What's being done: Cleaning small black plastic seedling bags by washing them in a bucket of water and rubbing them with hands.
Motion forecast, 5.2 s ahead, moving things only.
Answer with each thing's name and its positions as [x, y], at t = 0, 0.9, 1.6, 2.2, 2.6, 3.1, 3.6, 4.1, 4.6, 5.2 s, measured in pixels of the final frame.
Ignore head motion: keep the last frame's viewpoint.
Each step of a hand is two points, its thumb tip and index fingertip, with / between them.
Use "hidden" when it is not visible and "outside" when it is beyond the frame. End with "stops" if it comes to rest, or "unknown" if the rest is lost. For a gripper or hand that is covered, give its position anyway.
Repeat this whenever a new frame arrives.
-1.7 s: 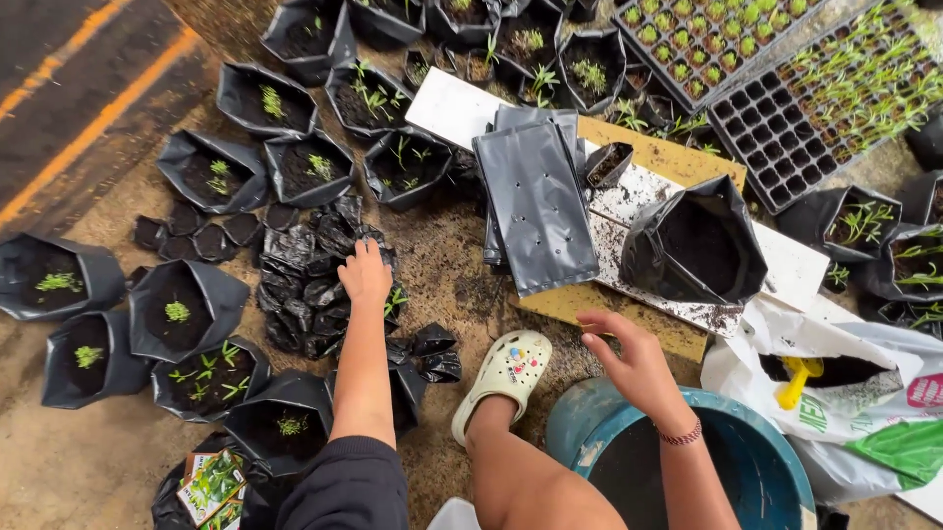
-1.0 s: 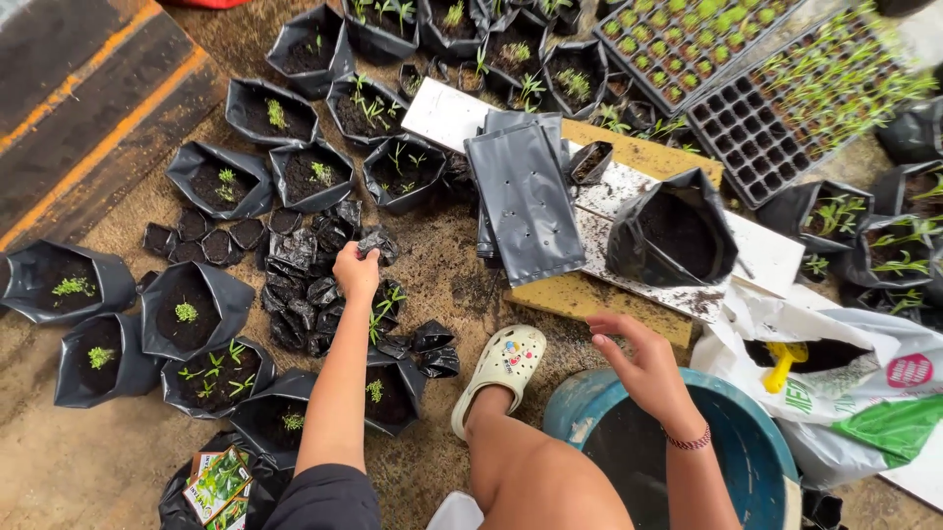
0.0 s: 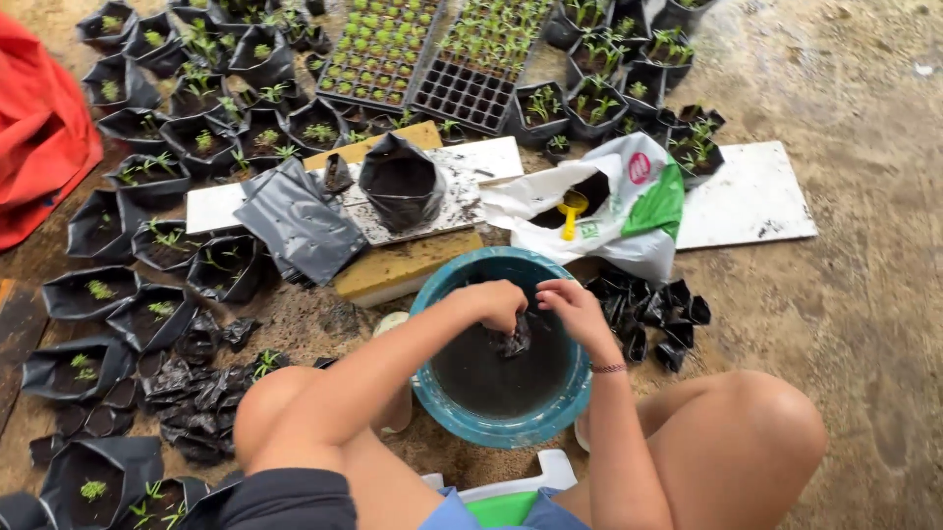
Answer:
small black plastic seedling bag: [510, 337] [504, 316] [500, 328] [497, 336] [500, 333] [498, 318] [502, 309] [504, 314] [499, 315] [502, 307]
left hand: [509, 336]/[514, 320] [501, 330]/[500, 292] [490, 328]/[483, 338] [489, 338]/[479, 341] [494, 329]/[485, 336] [489, 292]/[492, 299] [485, 293]/[485, 297] [501, 316]/[494, 318] [485, 293]/[491, 298] [494, 283]/[498, 289]
right hand: [548, 295]/[537, 286] [508, 336]/[508, 298] [499, 342]/[508, 349] [503, 337]/[510, 335] [500, 328]/[513, 327] [513, 301]/[516, 313] [520, 292]/[516, 298] [510, 321]/[520, 314] [507, 310]/[514, 306] [516, 300]/[511, 304]

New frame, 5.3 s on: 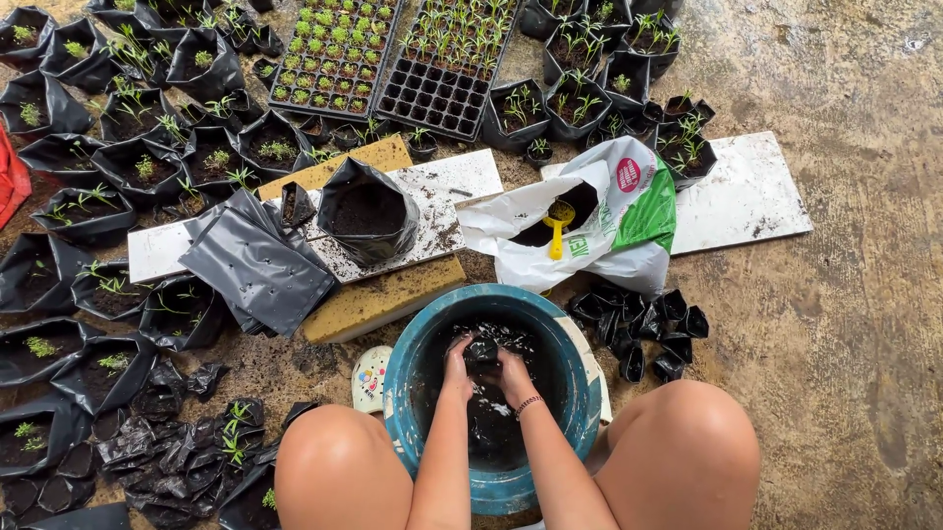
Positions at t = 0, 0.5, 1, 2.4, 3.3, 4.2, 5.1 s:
small black plastic seedling bag: [483, 355] [484, 352] [486, 361] [471, 369] [471, 397] [480, 393] [484, 386]
left hand: [471, 332]/[473, 331] [469, 330]/[466, 332] [481, 343]/[488, 356] [458, 348]/[458, 345] [459, 418]/[457, 401] [480, 370]/[482, 367] [494, 384]/[481, 363]
right hand: [490, 350]/[480, 347] [500, 340]/[500, 344] [489, 349]/[496, 354] [498, 368]/[507, 363] [474, 403]/[489, 377] [490, 387]/[488, 382] [507, 402]/[501, 361]

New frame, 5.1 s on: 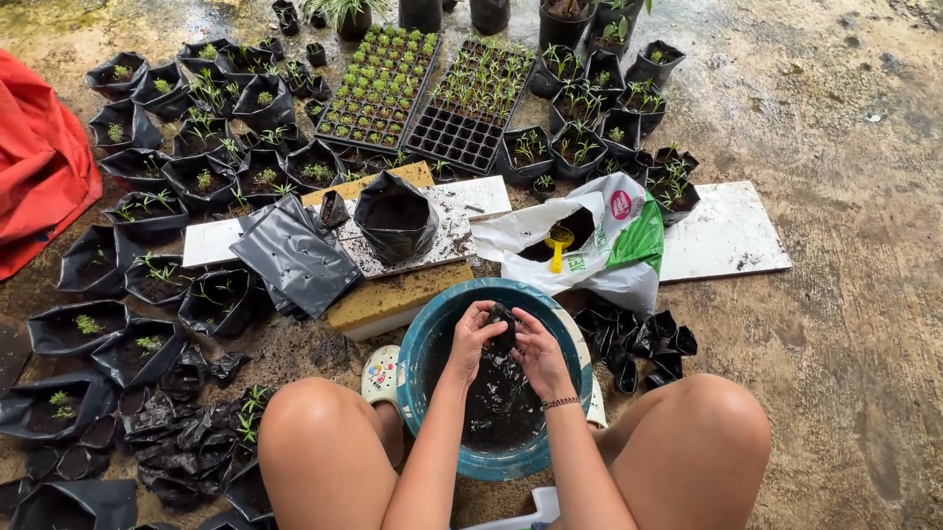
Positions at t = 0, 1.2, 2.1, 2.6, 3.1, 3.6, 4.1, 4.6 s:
small black plastic seedling bag: [500, 327] [511, 327] [500, 340] [503, 349] [497, 350] [491, 348] [493, 386] [494, 359]
left hand: [508, 324]/[498, 308] [512, 339]/[505, 321] [474, 351]/[479, 347] [496, 359]/[489, 347] [486, 356]/[480, 352] [468, 358]/[466, 344] [479, 387]/[473, 389] [484, 367]/[479, 362]
right hand: [519, 338]/[514, 310] [517, 333]/[526, 339] [519, 348]/[523, 349] [504, 357]/[513, 351] [502, 359]/[510, 353] [506, 354]/[512, 345] [505, 386]/[507, 384] [501, 370]/[507, 364]

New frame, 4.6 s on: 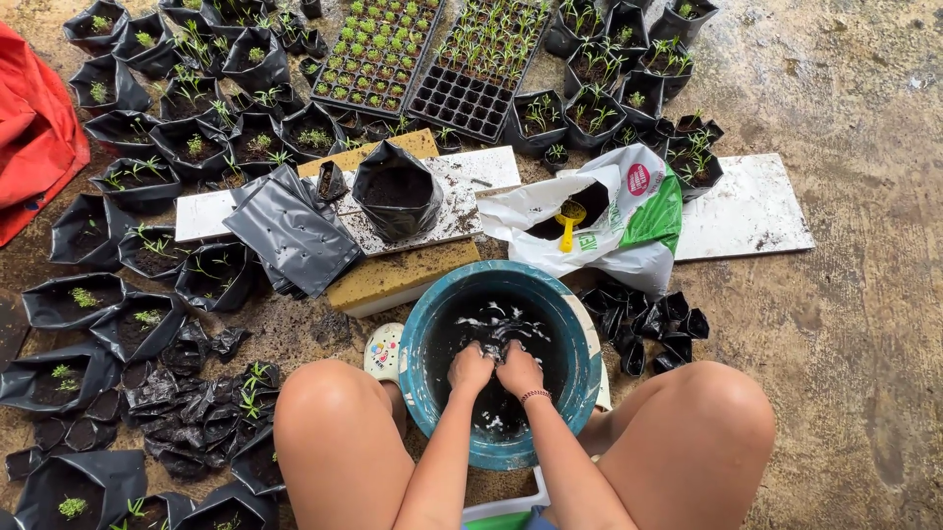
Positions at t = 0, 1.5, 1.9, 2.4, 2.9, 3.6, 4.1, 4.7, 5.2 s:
small black plastic seedling bag: [495, 350] [509, 314] [505, 320] [505, 312] [511, 323] [508, 307] [501, 303] [494, 321] [512, 317]
left hand: [484, 358]/[479, 352] [491, 331]/[490, 334] [486, 331]/[487, 332] [488, 329]/[487, 325] [499, 314]/[498, 313] [494, 306]/[490, 304] [477, 298]/[474, 299] [475, 310]/[475, 314] [498, 326]/[489, 323]
right hand: [502, 362]/[508, 355] [526, 329]/[532, 305] [517, 335]/[524, 311] [519, 327]/[525, 321] [533, 310]/[526, 315] [527, 312]/[534, 307] [528, 304]/[531, 304] [506, 320]/[502, 323] [519, 325]/[528, 325]

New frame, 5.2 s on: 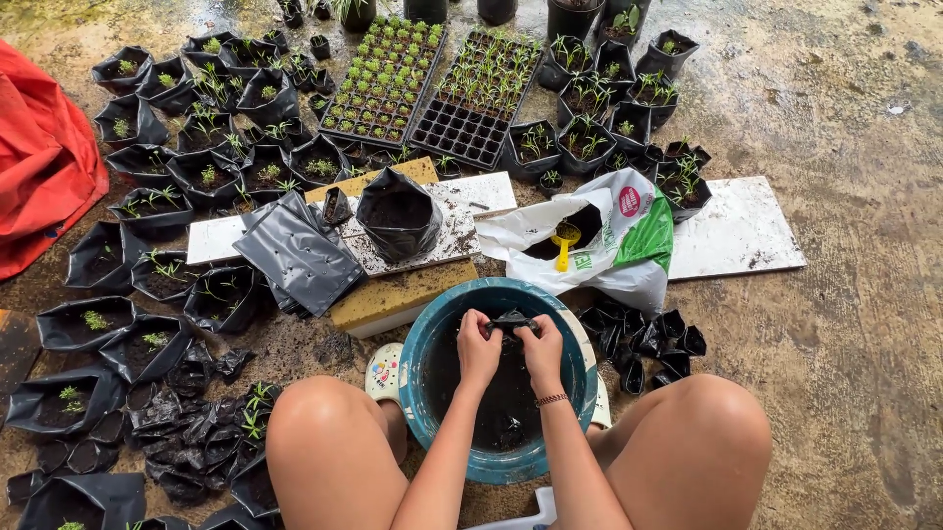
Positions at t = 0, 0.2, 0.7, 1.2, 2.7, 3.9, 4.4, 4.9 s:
small black plastic seedling bag: [510, 322] [514, 320] [511, 315] [506, 312] [497, 324] [521, 305] [527, 311] [545, 318]
left hand: [497, 331]/[488, 328] [495, 336]/[485, 328] [500, 324]/[495, 322] [481, 325]/[479, 324] [494, 306]/[502, 297] [508, 309]/[504, 316] [526, 327]/[508, 340] [518, 306]/[510, 306]
right hand: [517, 331]/[525, 330] [541, 328]/[552, 320] [521, 323]/[529, 311] [525, 322]/[536, 312] [507, 325]/[511, 323] [538, 319]/[538, 327] [546, 305]/[541, 310] [555, 306]/[550, 316]

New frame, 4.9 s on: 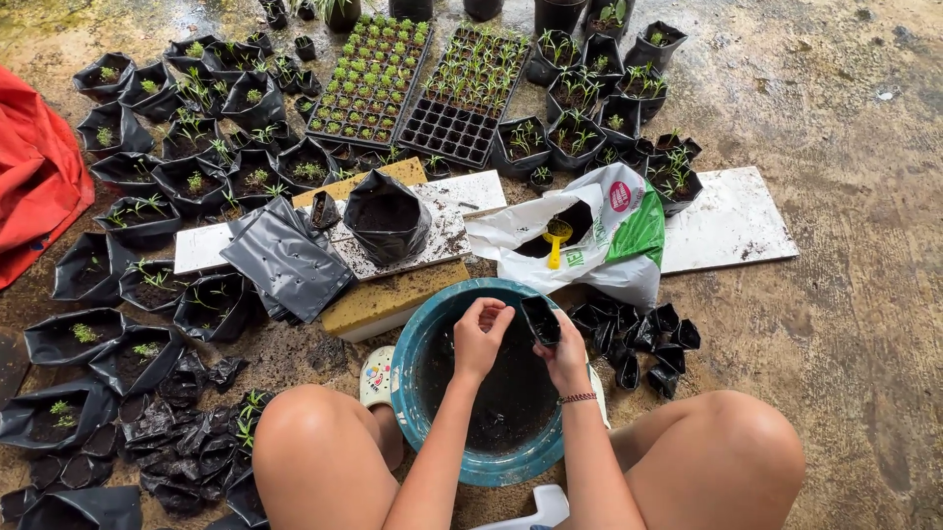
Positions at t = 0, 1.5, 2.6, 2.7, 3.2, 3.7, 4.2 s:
small black plastic seedling bag: [541, 321] [552, 319] [586, 366] [619, 358] [704, 366] [696, 376] [700, 377]
left hand: [514, 311]/[505, 310] [527, 327]/[525, 335] [563, 343]/[548, 354] [553, 335]/[545, 347] [554, 346]/[541, 342] [561, 347]/[545, 344] [562, 349]/[545, 346]
right hand: [551, 309]/[546, 320] [565, 324]/[570, 322] [594, 368]/[602, 356] [625, 367]/[640, 362] [708, 384]/[701, 377] [691, 393]/[689, 382] [696, 388]/[703, 379]

